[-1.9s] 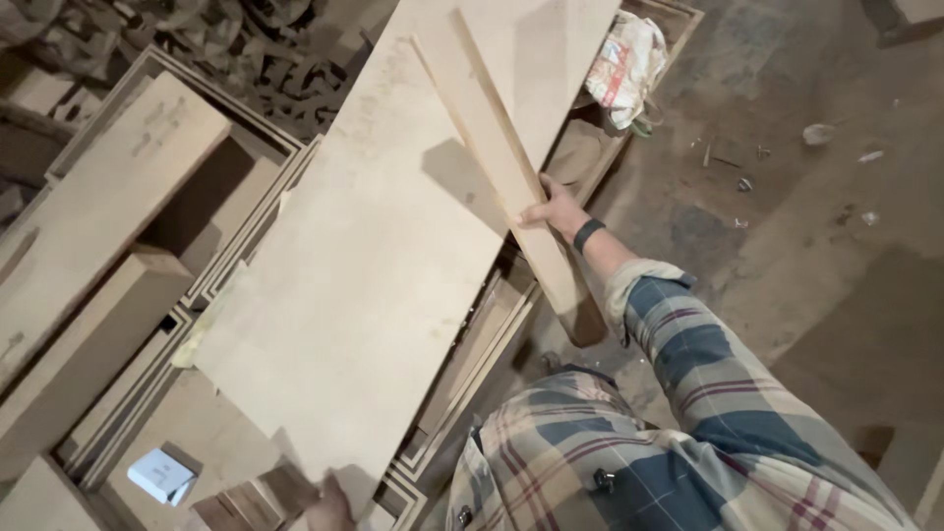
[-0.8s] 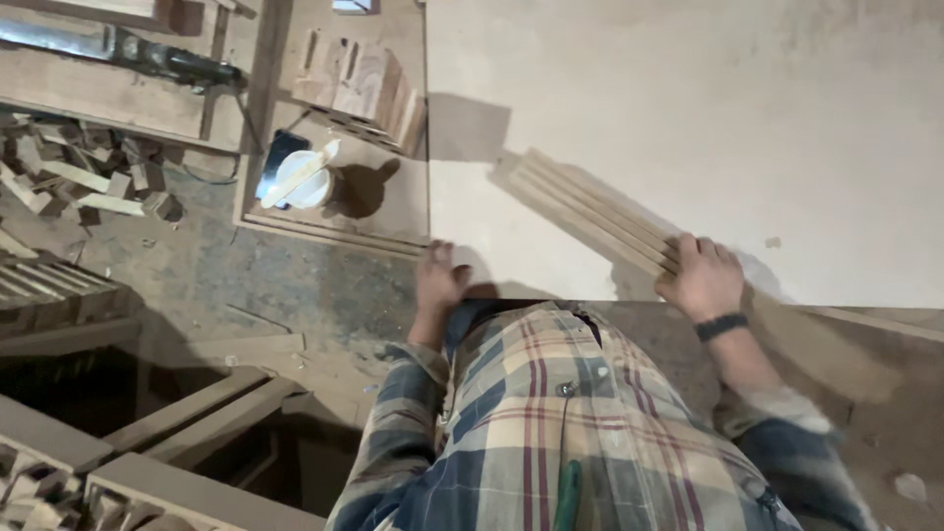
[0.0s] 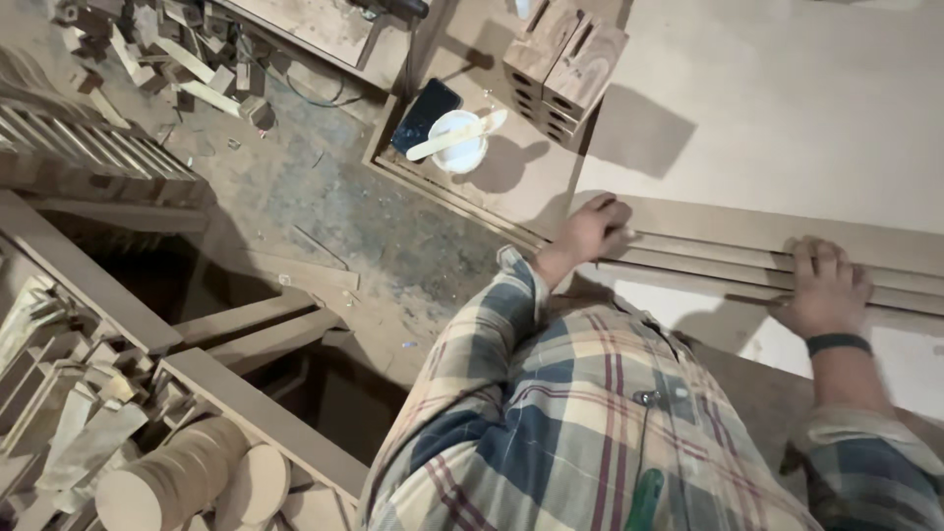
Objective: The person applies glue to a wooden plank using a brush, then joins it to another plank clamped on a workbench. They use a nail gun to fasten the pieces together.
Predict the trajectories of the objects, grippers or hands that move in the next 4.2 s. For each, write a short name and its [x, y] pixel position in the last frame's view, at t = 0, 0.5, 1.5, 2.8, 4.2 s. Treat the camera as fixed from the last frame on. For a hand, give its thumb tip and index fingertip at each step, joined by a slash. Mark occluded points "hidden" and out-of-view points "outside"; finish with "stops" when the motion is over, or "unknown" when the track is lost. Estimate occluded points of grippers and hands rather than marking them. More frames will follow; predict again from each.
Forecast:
stack of long MDF strips: [819, 263] [831, 218] [822, 211] stops
white glue cup: [459, 142] [459, 142] [459, 142] [459, 142] [484, 155]
black smartphone: [425, 117] [425, 117] [425, 117] [461, 70] [471, 3]
left hand: [642, 228]/[635, 195] [642, 144]/[616, 119] [521, 174]/[488, 140] [478, 91]/[438, 47] [465, 185]/[452, 145]
right hand: [773, 305]/[792, 239] [791, 239]/[799, 191] [769, 310]/[829, 278] [646, 341]/[667, 333] [626, 284]/[610, 286]

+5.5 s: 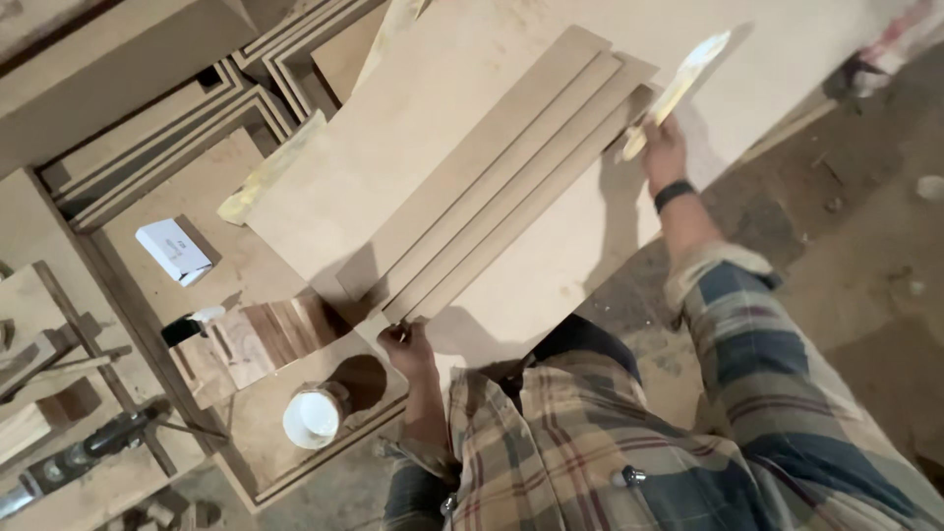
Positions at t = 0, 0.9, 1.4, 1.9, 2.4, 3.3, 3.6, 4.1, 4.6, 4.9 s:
single long MDF strip: [527, 211] [533, 249] [519, 276] [507, 323] [509, 325] [500, 326] [496, 326] [492, 328] [472, 373] [463, 389]
wooden glue spreader stick: [676, 94] [561, 253] [508, 341] [587, 312] [536, 362] [345, 374] [367, 375] [378, 387] [507, 395] [532, 383]
left hand: [419, 312]/[399, 323] [434, 370]/[424, 361] [426, 417]/[425, 402] [412, 468]/[410, 458] [425, 477]/[419, 464] [413, 494]/[417, 478] [408, 486]/[413, 472] [407, 492]/[411, 479] [374, 517]/[365, 499] outside/[356, 516]
right hand: [645, 102]/[644, 87] [566, 277]/[557, 269] [533, 365]/[516, 342] [595, 339]/[594, 314] [567, 381]/[535, 352] [356, 386]/[355, 380] [368, 388]/[366, 379] [378, 396]/[375, 397] [530, 418]/[517, 397] [546, 416]/[545, 396]

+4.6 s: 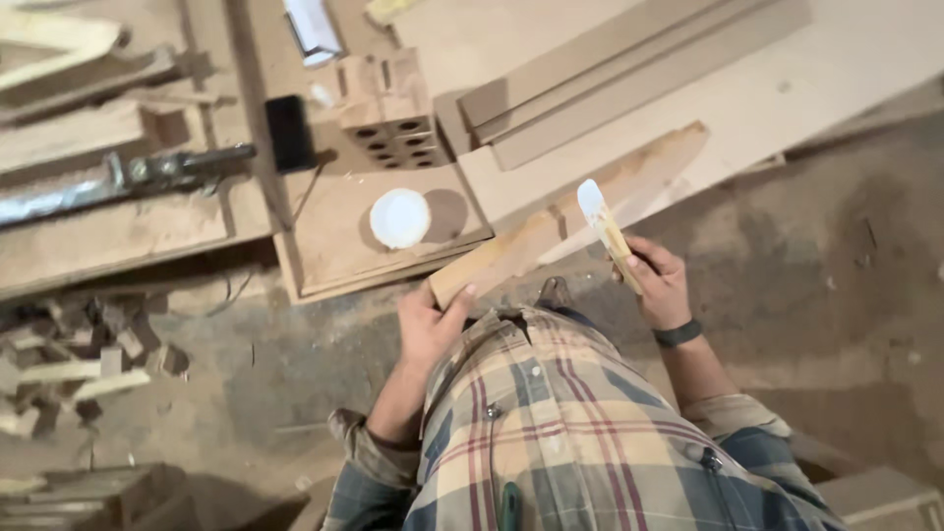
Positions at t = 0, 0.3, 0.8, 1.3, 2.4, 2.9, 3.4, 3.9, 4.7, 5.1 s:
single long MDF strip: [572, 218] [575, 220] [568, 224] [565, 228] [551, 232] [555, 232] [546, 234] [554, 228] [540, 227] [542, 228]
wooden glue spreader stick: [611, 236] [639, 231] [642, 219] [602, 233] [667, 188] [615, 234] [695, 177] [570, 258] [704, 174] [659, 204]
left hand: [468, 289]/[461, 273] [468, 288]/[460, 273] [460, 294]/[456, 289] [456, 303]/[446, 297] [427, 314]/[419, 307] [429, 312]/[418, 308] [423, 312]/[413, 310] [430, 301]/[422, 295] [412, 302]/[403, 291] [414, 302]/[405, 289]
right hand: [629, 259]/[619, 240] [641, 265]/[651, 241] [655, 259]/[655, 233] [623, 277]/[622, 251] [668, 228]/[673, 200] [629, 265]/[626, 237] [689, 218]/[694, 188] [599, 291]/[594, 268] [697, 202]/[705, 176] [662, 240]/[660, 222]

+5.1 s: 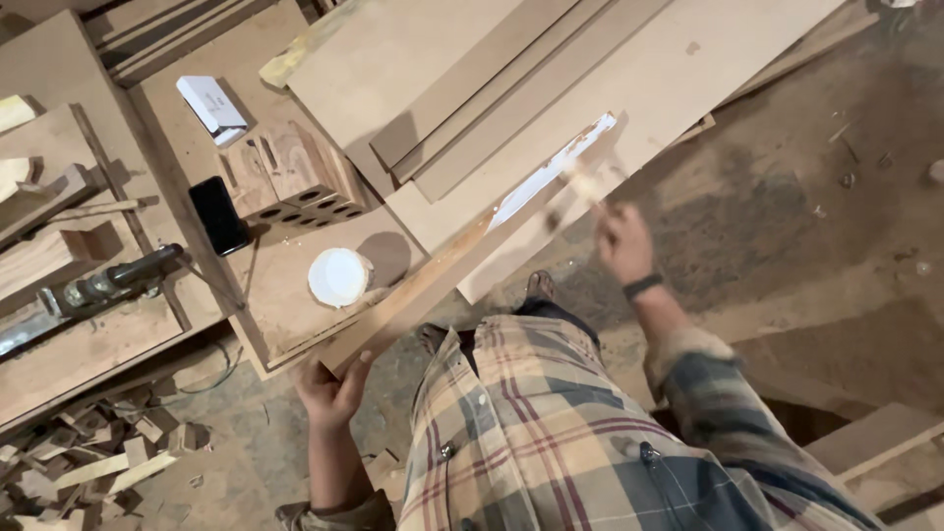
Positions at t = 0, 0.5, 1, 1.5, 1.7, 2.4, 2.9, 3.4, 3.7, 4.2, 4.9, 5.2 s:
single long MDF strip: [472, 248] [472, 247] [472, 245] [475, 248] [475, 246] [498, 226] [497, 227] [497, 230] [483, 231] [490, 239] stops
wooden glue spreader stick: [588, 190] [571, 197] [517, 246] [540, 175] [546, 222] [380, 264] [366, 258] [419, 249] [462, 241] [497, 257] [508, 261] [558, 218]
left hand: [361, 354]/[350, 343] [365, 348]/[353, 334] [376, 341]/[369, 338] [385, 339]/[378, 334] [385, 332]/[371, 311] [421, 333]/[423, 319] [439, 328]/[435, 313] [428, 332]/[420, 317] [411, 330]/[401, 310] [412, 333]/[401, 319] stops
right hand: [601, 224]/[593, 208] [588, 224]/[585, 200] [549, 277]/[539, 256] [567, 219]/[559, 193] [561, 254]/[556, 228] [430, 268]/[414, 259] [384, 259]/[386, 254] [432, 237]/[432, 243] [499, 241]/[485, 237] [543, 294]/[526, 270] [538, 299]/[526, 278] [578, 257]/[570, 227]

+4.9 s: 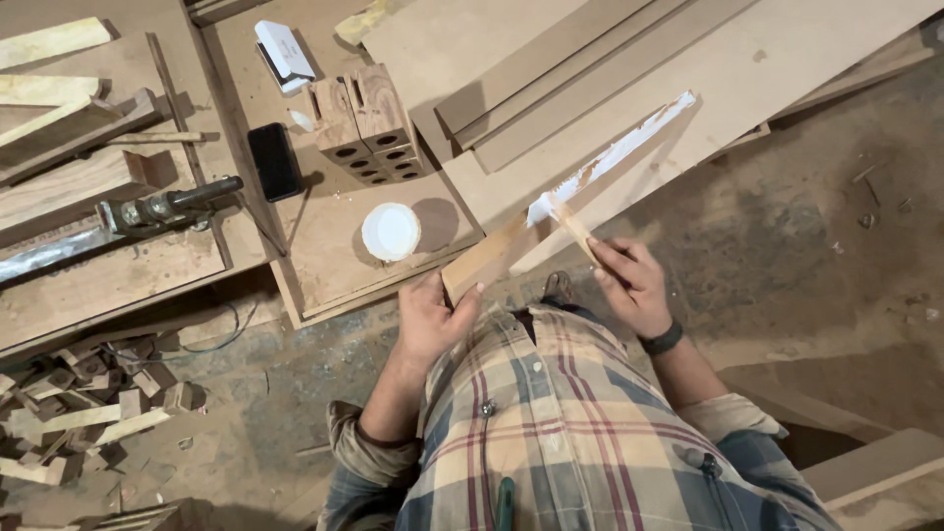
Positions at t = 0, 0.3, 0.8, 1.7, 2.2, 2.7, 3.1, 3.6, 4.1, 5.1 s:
single long MDF strip: [572, 201] [570, 202] [578, 198] [584, 191] [583, 192] [579, 193] [575, 188] [578, 189] [546, 188] [569, 184]
wooden glue spreader stick: [574, 232] [623, 199] [581, 224] [558, 255] [573, 229] [598, 209] [509, 268] [546, 253] [539, 228] [562, 233]
left hand: [476, 287]/[468, 264] [477, 287]/[468, 270] [488, 282]/[474, 265] [494, 276]/[478, 256] [496, 274]/[481, 255] [494, 274]/[483, 249] [492, 279]/[487, 255] [492, 279]/[481, 252] [494, 251]/[484, 237] [479, 267]/[465, 253]
right hand: [598, 274]/[591, 249] [638, 240]/[636, 209] [602, 268]/[598, 241] [582, 293]/[577, 266] [596, 276]/[594, 247] [607, 265]/[604, 232] [550, 311]/[535, 287] [573, 289]/[561, 265] [562, 271]/[552, 253] [576, 273]/[570, 250]

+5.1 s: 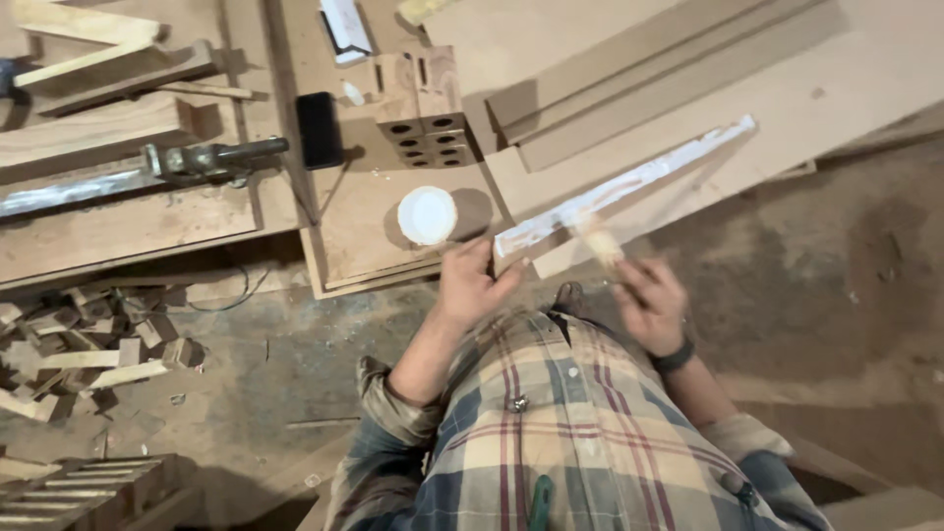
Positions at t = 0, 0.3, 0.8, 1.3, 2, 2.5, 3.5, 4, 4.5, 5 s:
single long MDF strip: [627, 192] [628, 202] [616, 200] [604, 201] [611, 203] [602, 224] [676, 172] [644, 165] stops
wooden glue spreader stick: [600, 242] [634, 225] [699, 167] [733, 156] [752, 151] [467, 206] [388, 216] [388, 216] [420, 204] [437, 203]
left hand: [522, 262]/[509, 247] [513, 267]/[500, 251] [484, 267]/[474, 246] [455, 287]/[444, 274] [475, 294]/[469, 281] [503, 317]/[503, 309] [544, 254]/[540, 238] [417, 226]/[405, 214] [406, 221]/[408, 211] [415, 209]/[414, 197]
right hand: [615, 283]/[614, 259] [649, 266]/[647, 239] [702, 200]/[708, 174] [740, 177]/[747, 149] [751, 185]/[759, 167] [490, 219]/[479, 203] [613, 230]/[604, 222] [597, 215]/[586, 223] [571, 270]/[571, 263] [478, 253]/[474, 242]

